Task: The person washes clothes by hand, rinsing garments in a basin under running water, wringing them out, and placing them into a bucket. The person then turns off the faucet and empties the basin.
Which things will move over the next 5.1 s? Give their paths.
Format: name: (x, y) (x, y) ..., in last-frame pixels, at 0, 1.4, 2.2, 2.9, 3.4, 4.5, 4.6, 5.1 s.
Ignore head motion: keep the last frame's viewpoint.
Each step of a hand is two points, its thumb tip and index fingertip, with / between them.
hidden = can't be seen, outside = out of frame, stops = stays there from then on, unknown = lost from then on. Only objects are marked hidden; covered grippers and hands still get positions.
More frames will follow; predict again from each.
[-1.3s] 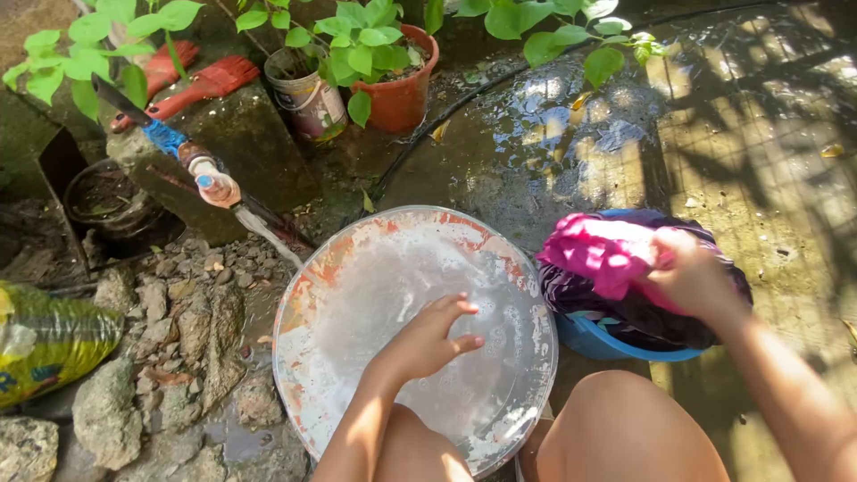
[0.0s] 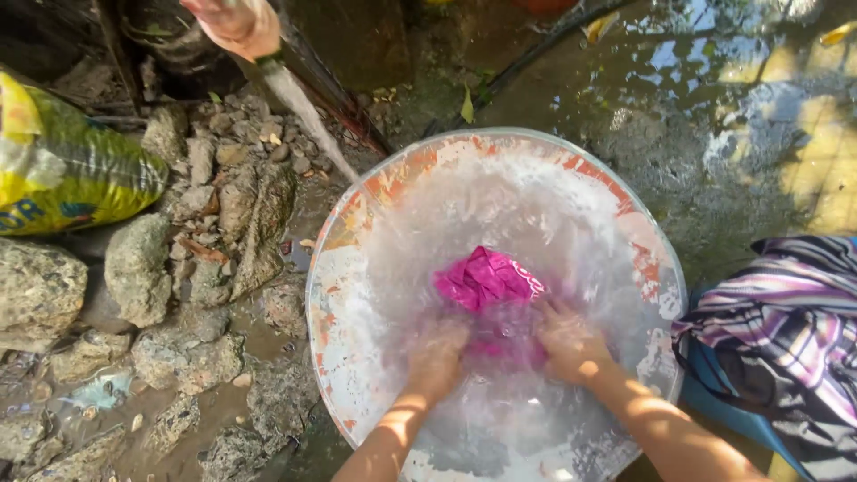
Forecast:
magenta shorts: (493, 297) (483, 294) (539, 276) (504, 285) (492, 278) (485, 293) (479, 297) (543, 236)
left hand: (458, 354)/(470, 336) (437, 329)/(443, 287) (322, 223)/(316, 200) (445, 347)/(451, 340) (382, 260)/(394, 251) (436, 324)/(436, 314) (442, 305)/(444, 289) (441, 269)/(422, 199)
right hand: (551, 354)/(541, 329) (542, 337)/(536, 328) (791, 188)/(766, 158) (541, 334)/(519, 313) (618, 224)/(601, 221) (554, 343)/(538, 323) (537, 327)/(530, 294) (623, 161)/(613, 167)

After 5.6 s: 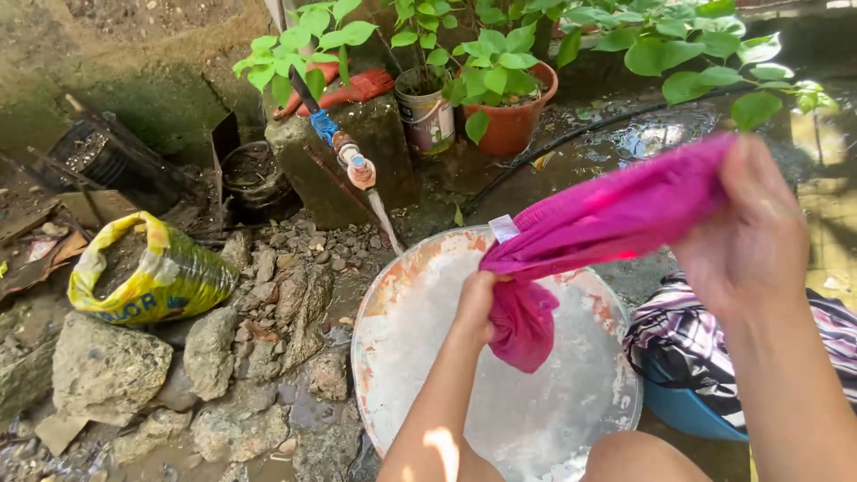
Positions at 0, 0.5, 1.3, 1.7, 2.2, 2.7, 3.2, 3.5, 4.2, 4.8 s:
magenta shorts: (589, 228) (540, 291) (506, 313) (522, 324) (456, 274) outside outside outside outside hidden
purple striped garment: (690, 335) (690, 335) (690, 335) (690, 335) (690, 335) hidden hidden hidden hidden (711, 296)
left hand: (512, 274)/(522, 268) (518, 275)/(519, 257) (537, 268)/(546, 281) (552, 327)/(538, 328) (434, 225)/(446, 244) outside outside outside (427, 402)/(406, 366) (570, 318)/(561, 294)
right hand: (743, 145)/(721, 171) (573, 263)/(526, 275) (502, 348)/(512, 336) (501, 395)/(503, 381) (477, 285)/(484, 278) (303, 473)/(274, 441) outside outside (555, 306)/(534, 274) (738, 304)/(760, 288)

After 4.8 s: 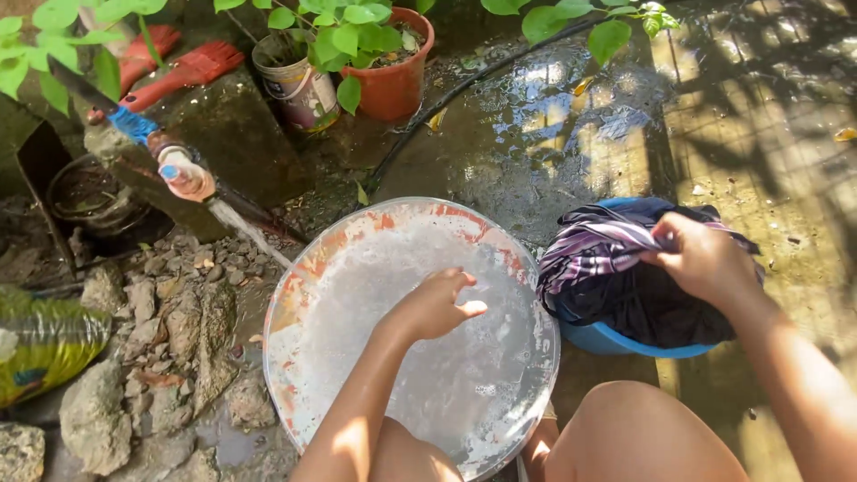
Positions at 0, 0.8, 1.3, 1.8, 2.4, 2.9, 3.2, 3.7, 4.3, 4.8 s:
purple striped garment: (616, 252) (442, 307) (429, 322) (418, 245) (442, 326) (440, 258) (451, 272) (431, 268) (409, 296) outside
left hand: (483, 311)/(472, 281) (435, 293)/(429, 291) (442, 321)/(442, 312) (382, 233)/(382, 243) (472, 356)/(447, 333) (421, 283)/(426, 269) (456, 277)/(439, 255) (435, 258)/(427, 249) (391, 273)/(383, 277) outside
right hand: (640, 258)/(658, 237) (489, 272)/(487, 263) (488, 354)/(477, 316) (456, 227)/(461, 213) (487, 324)/(468, 310) (464, 228)/(453, 223) (479, 243)/(444, 261) (446, 260)/(434, 266) (424, 277)/(430, 281) (261, 399)/(263, 355)

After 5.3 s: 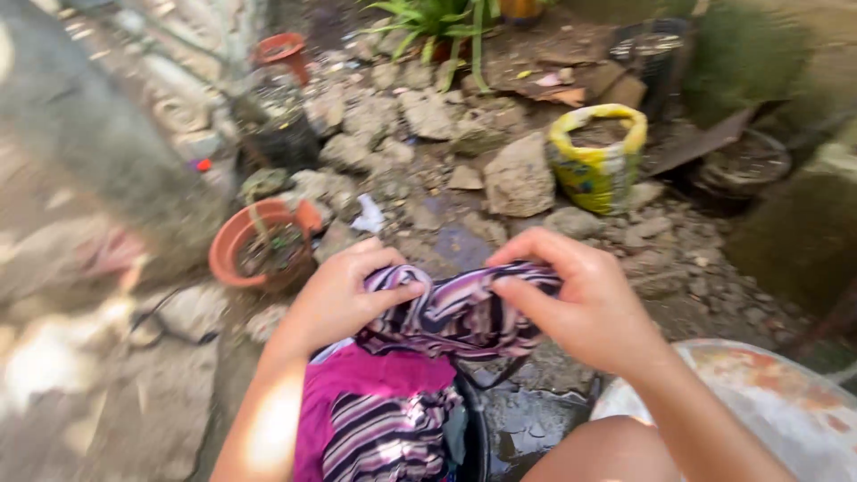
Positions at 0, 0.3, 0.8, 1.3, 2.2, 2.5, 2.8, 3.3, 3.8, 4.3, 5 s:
purple striped garment: (455, 311) (360, 398) (371, 408) stops
black shorts with teal trim: outside outside outside outside outside (697, 480) outside outside outside outside outside
left hand: (419, 294)/(402, 277) (329, 353)/(318, 336) (465, 383)/(449, 321) outside outside outside outside outside outside outside outside/(840, 478)
right hand: (500, 288)/(499, 267) (389, 355)/(379, 331) (582, 381)/(568, 321) outside outside outside outside outside outside outside outside

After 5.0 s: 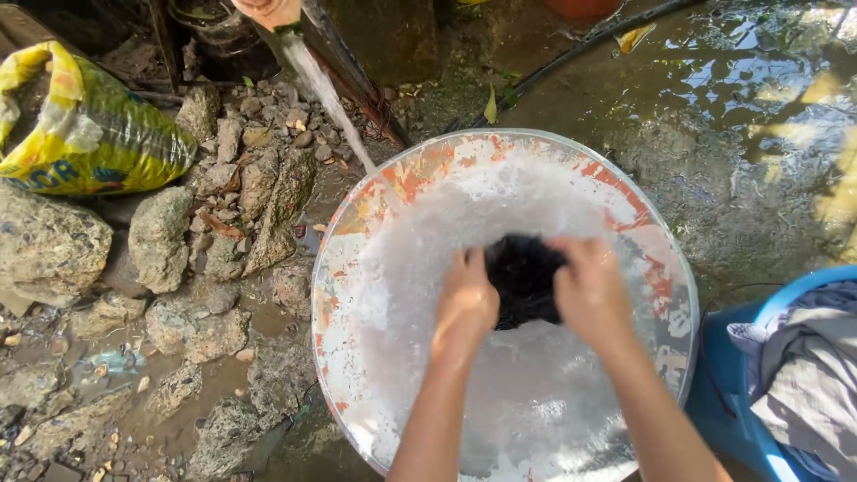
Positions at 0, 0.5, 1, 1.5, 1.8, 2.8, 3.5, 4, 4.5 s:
black shorts with teal trim: (522, 278) (523, 293) (575, 251) (559, 277) (559, 260) outside outside outside hidden
left hand: (477, 280)/(476, 246) (522, 352)/(480, 283) (503, 254)/(511, 249) (620, 315)/(562, 231) (575, 243)/(555, 231) outside outside outside (550, 388)/(552, 318)
right hand: (568, 271)/(552, 242) (551, 280)/(530, 275) (686, 267)/(682, 238) (627, 252)/(545, 246) (585, 248)/(562, 243) (329, 316)/(341, 274) outside outside (813, 436)/outside

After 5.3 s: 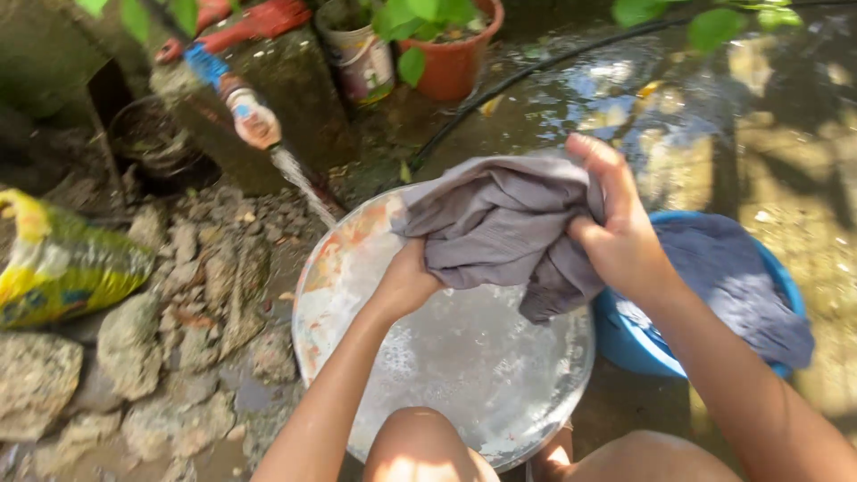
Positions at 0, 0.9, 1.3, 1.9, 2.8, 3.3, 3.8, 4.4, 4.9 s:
grey shorts: (506, 228) (475, 344) (438, 330) (452, 279) (476, 298) (484, 225) (503, 341) (506, 360) (509, 360)
left hand: (462, 274)/(445, 226) (439, 384)/(436, 373) (363, 304)/(365, 299) (418, 275)/(399, 254) (394, 287)/(393, 274) (383, 196)/(395, 174) (478, 355)/(467, 320) (453, 365)/(454, 358) (458, 354)/(447, 342)
right hand: (577, 222)/(571, 145) (499, 381)/(490, 351) (481, 314)/(476, 296) (472, 267)/(471, 248) (517, 265)/(518, 253) (529, 139)/(517, 116) (503, 344)/(493, 305) (528, 345)/(523, 340) (525, 350)/(521, 326)

